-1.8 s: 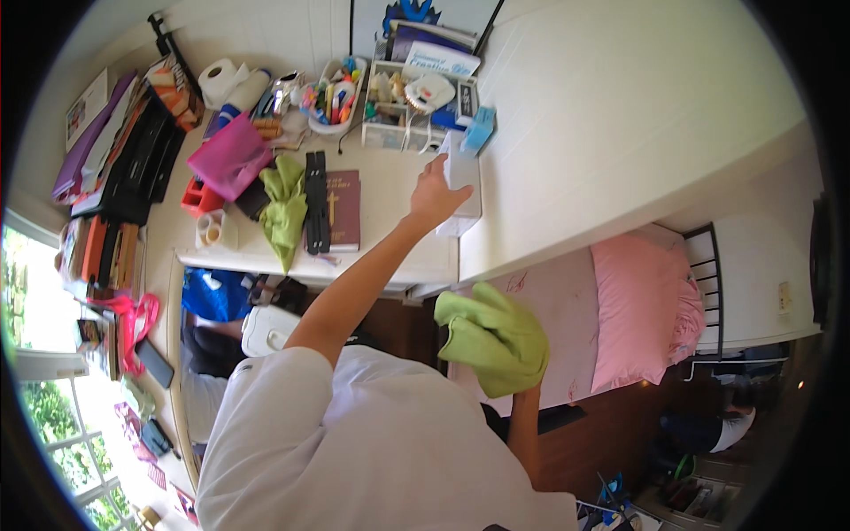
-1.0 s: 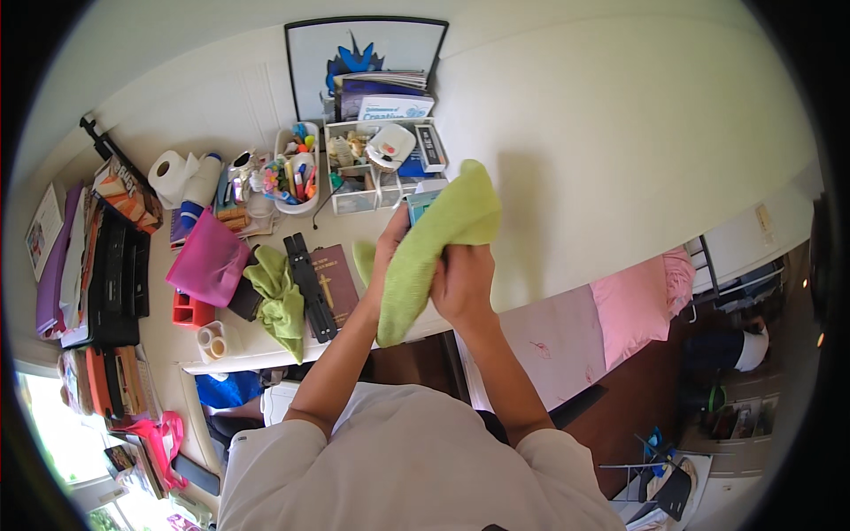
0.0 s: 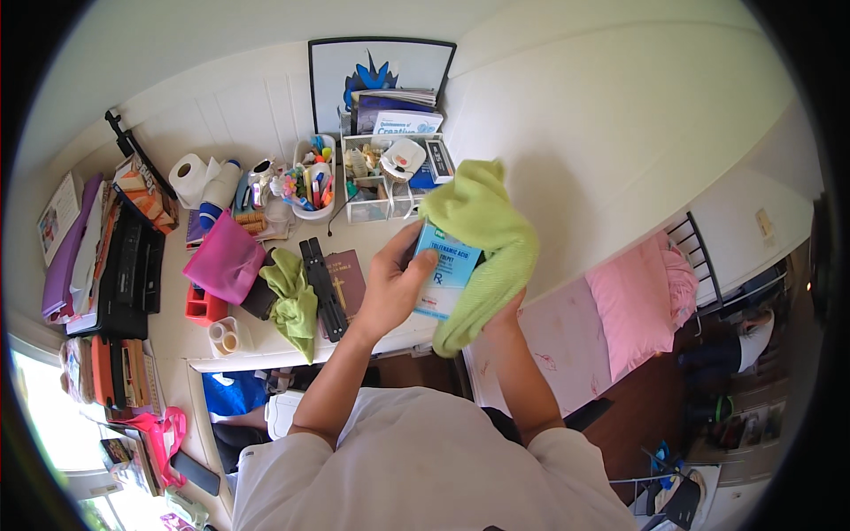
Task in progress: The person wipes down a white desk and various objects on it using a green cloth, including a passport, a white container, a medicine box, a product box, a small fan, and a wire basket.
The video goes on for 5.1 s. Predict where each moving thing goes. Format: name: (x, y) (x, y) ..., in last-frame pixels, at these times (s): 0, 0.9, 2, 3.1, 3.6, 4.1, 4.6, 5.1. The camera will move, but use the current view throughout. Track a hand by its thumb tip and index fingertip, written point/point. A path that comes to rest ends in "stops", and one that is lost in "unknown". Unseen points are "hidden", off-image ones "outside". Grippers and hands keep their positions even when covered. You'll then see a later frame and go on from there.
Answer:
green cleaning cloth: (491, 246) (443, 286) (447, 289) (402, 328) (452, 325) (430, 250) (447, 305) (517, 329)
small blue medicine box: (444, 272) (399, 247) (421, 249) (285, 342) (258, 330) stops
left hand: (434, 253)/(434, 221) (413, 262)/(405, 224) (387, 265)/(427, 250) (272, 350)/(277, 327) (280, 336)/(246, 335) (394, 296)/(391, 273) (427, 227)/(422, 228) (479, 268)/(430, 244)
right hand: (513, 258)/(493, 230) (414, 318)/(421, 290) (423, 297)/(426, 273) (405, 306)/(399, 311) (467, 297)/(459, 302) (434, 220)/(436, 205) (478, 323)/(466, 312) (553, 328)/(563, 302)

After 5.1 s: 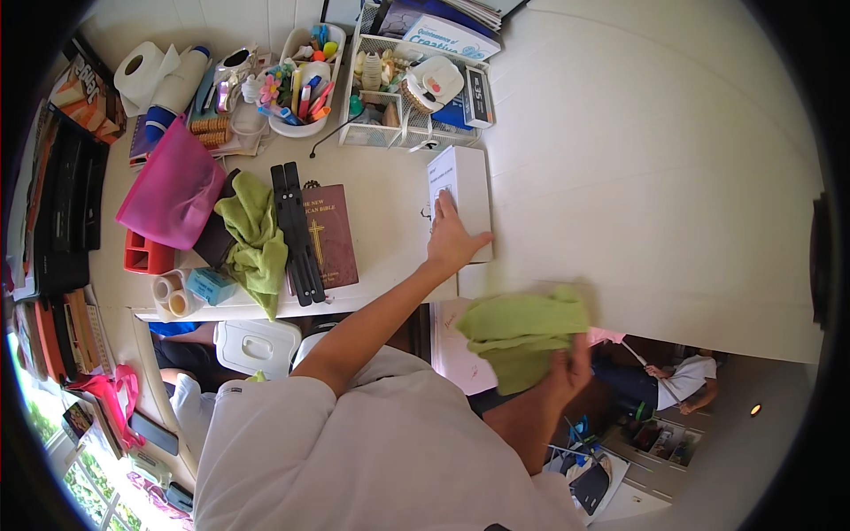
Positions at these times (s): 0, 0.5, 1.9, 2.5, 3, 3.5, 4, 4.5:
green cleaning cloth: (521, 335) (497, 166) (423, 198) (421, 200) (392, 192) (427, 192) (404, 204) (444, 323)
white air pump product box: (461, 203) (421, 203) (342, 266) (350, 263) (348, 265) (342, 270) (304, 270) (300, 263)
left hand: (486, 236)/(435, 190) (422, 233)/(396, 187) (312, 311)/(288, 255) (316, 305)/(298, 247) (313, 307)/(294, 250) (311, 309)/(293, 254) (271, 312)/(248, 254) (268, 299)/(241, 247)
right hand: (558, 347)/(577, 323) (510, 188)/(523, 153) (415, 208)/(440, 183) (415, 181)/(438, 163) (360, 215)/(361, 183) (413, 187)/(428, 170) (400, 205)/(409, 181) (436, 324)/(430, 305)

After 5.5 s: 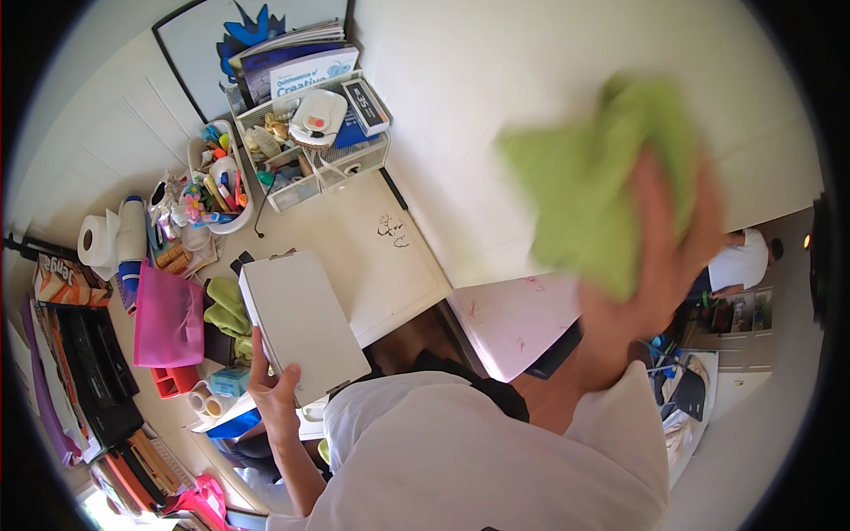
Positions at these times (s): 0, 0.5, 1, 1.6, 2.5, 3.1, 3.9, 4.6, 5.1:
green cleaning cloth: (604, 183) (446, 250) (532, 16) (314, 257) (504, 191) (440, 207) (432, 248) (426, 260) (454, 312)
white air pump product box: (304, 327) (302, 327) (315, 293) (318, 334) (414, 226) (357, 233) (305, 311) (365, 307) (370, 281)
left hand: (292, 367)/(257, 330) (299, 374)/(266, 333) (303, 340)/(268, 294) (309, 339)/(287, 280) (339, 265)/(382, 246) (330, 263)/(378, 238) (308, 325)/(358, 317) (353, 368)/(325, 316) (367, 347)/(343, 296)
right hand: (570, 219)/(597, 151) (444, 265)/(431, 249) (503, 21)/outside (307, 301)/(260, 266) (460, 193)/(449, 165) (422, 231)/(416, 194) (438, 214)/(400, 209) (403, 233)/(386, 230) (441, 293)/(422, 283)

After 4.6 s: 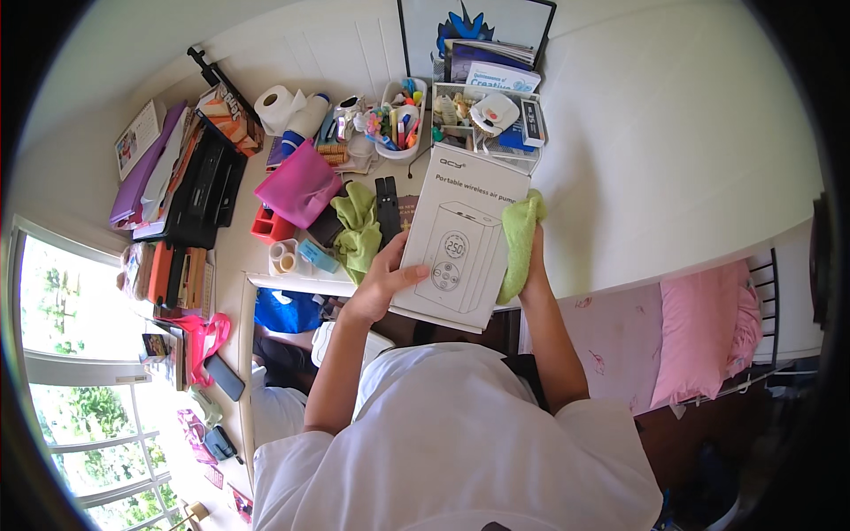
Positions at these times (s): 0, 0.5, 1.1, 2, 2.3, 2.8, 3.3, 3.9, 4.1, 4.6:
green cleaning cloth: (521, 242) (520, 303) (530, 318) (599, 366) (595, 359) (598, 358) (577, 342) (541, 332) (536, 314) (520, 278)
white air pump product box: (460, 239) (473, 227) (501, 206) (530, 210) (527, 211) (497, 210) (507, 225) (530, 224) (528, 203) (531, 213)
left hand: (426, 266)/(426, 235) (444, 264)/(447, 231) (491, 222)/(470, 209) (541, 246)/(507, 213) (539, 275)/(508, 239) (498, 251)/(475, 211) (475, 243)/(500, 248) (533, 283)/(516, 229) (529, 263)/(513, 207) (500, 143)/(477, 111)
right hand: (514, 210)/(503, 205) (519, 278)/(509, 267) (546, 326)/(536, 319) (616, 378)/(614, 360) (612, 370)/(608, 352) (616, 365)/(610, 350) (593, 357)/(586, 343) (556, 347)/(541, 332) (545, 331)/(533, 318) (527, 289)/(525, 270)

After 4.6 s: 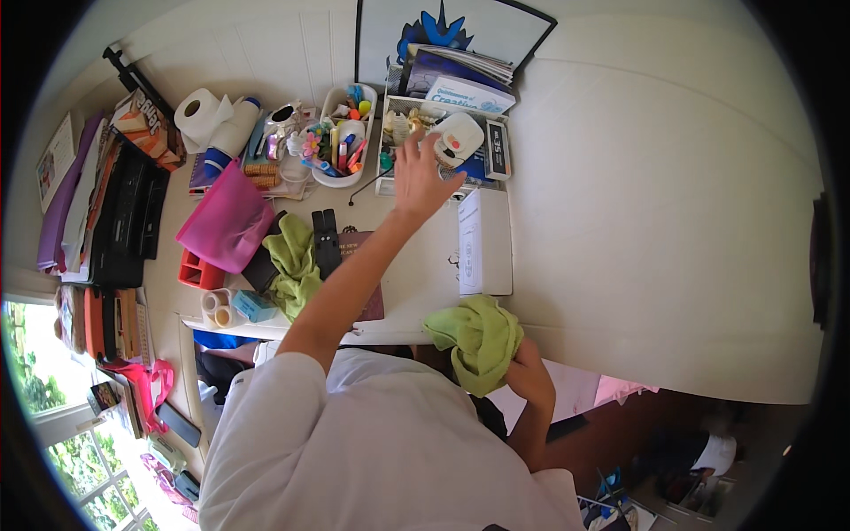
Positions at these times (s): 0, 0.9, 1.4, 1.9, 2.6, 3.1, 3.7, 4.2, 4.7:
green cleaning cloth: (478, 340) (479, 337) (507, 319) (541, 311) (532, 291) (520, 302) (513, 292) (545, 264) (536, 265)
small white portable fan: (456, 138) (454, 121) (460, 231) (476, 305) (462, 309) (484, 265) (475, 246) (462, 259) (469, 252)
left hand: (458, 173)/(436, 134) (414, 94)/(471, 117) (418, 161)/(474, 212) (484, 239)/(475, 294) (473, 268)/(460, 307) (457, 220)/(474, 265) (434, 200)/(467, 239) (425, 211)/(454, 257) (432, 245)/(441, 232)
right hand: (487, 354)/(483, 331) (491, 346)/(490, 318) (556, 308)/(553, 287) (558, 302)/(555, 281) (496, 311)/(518, 286) (472, 299)/(496, 289) (477, 282)/(502, 268) (514, 243)/(550, 237) (485, 266)/(509, 246)

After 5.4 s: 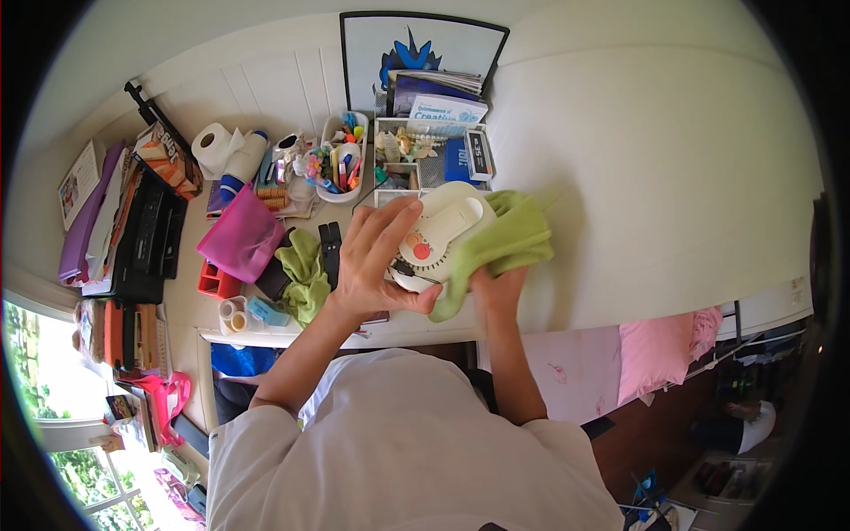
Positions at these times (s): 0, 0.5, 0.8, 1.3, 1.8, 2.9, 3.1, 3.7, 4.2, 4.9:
green cleaning cloth: (502, 243) (500, 218) (494, 212) (490, 240) (489, 233) (495, 185) (470, 213) (499, 216) (498, 232) (535, 212)
small white portable fan: (437, 235) (423, 248) (416, 250) (416, 252) (414, 259) (416, 247) (405, 247) (398, 229) (390, 223) (377, 233)
left hand: (443, 278)/(417, 206) (430, 290)/(402, 217) (422, 293)/(396, 220) (416, 302)/(392, 220) (415, 302)/(393, 223) (413, 301)/(401, 228) (421, 296)/(414, 203) (405, 293)/(343, 181) (402, 285)/(326, 177) (392, 301)/(305, 198)
right hand: (467, 249)/(485, 224) (442, 238)/(467, 200) (444, 233)/(462, 201) (435, 259)/(457, 235) (428, 293)/(449, 235) (455, 212)/(469, 186) (411, 265)/(424, 224) (439, 254)/(455, 225) (436, 262)/(459, 224) (507, 230)/(529, 205)

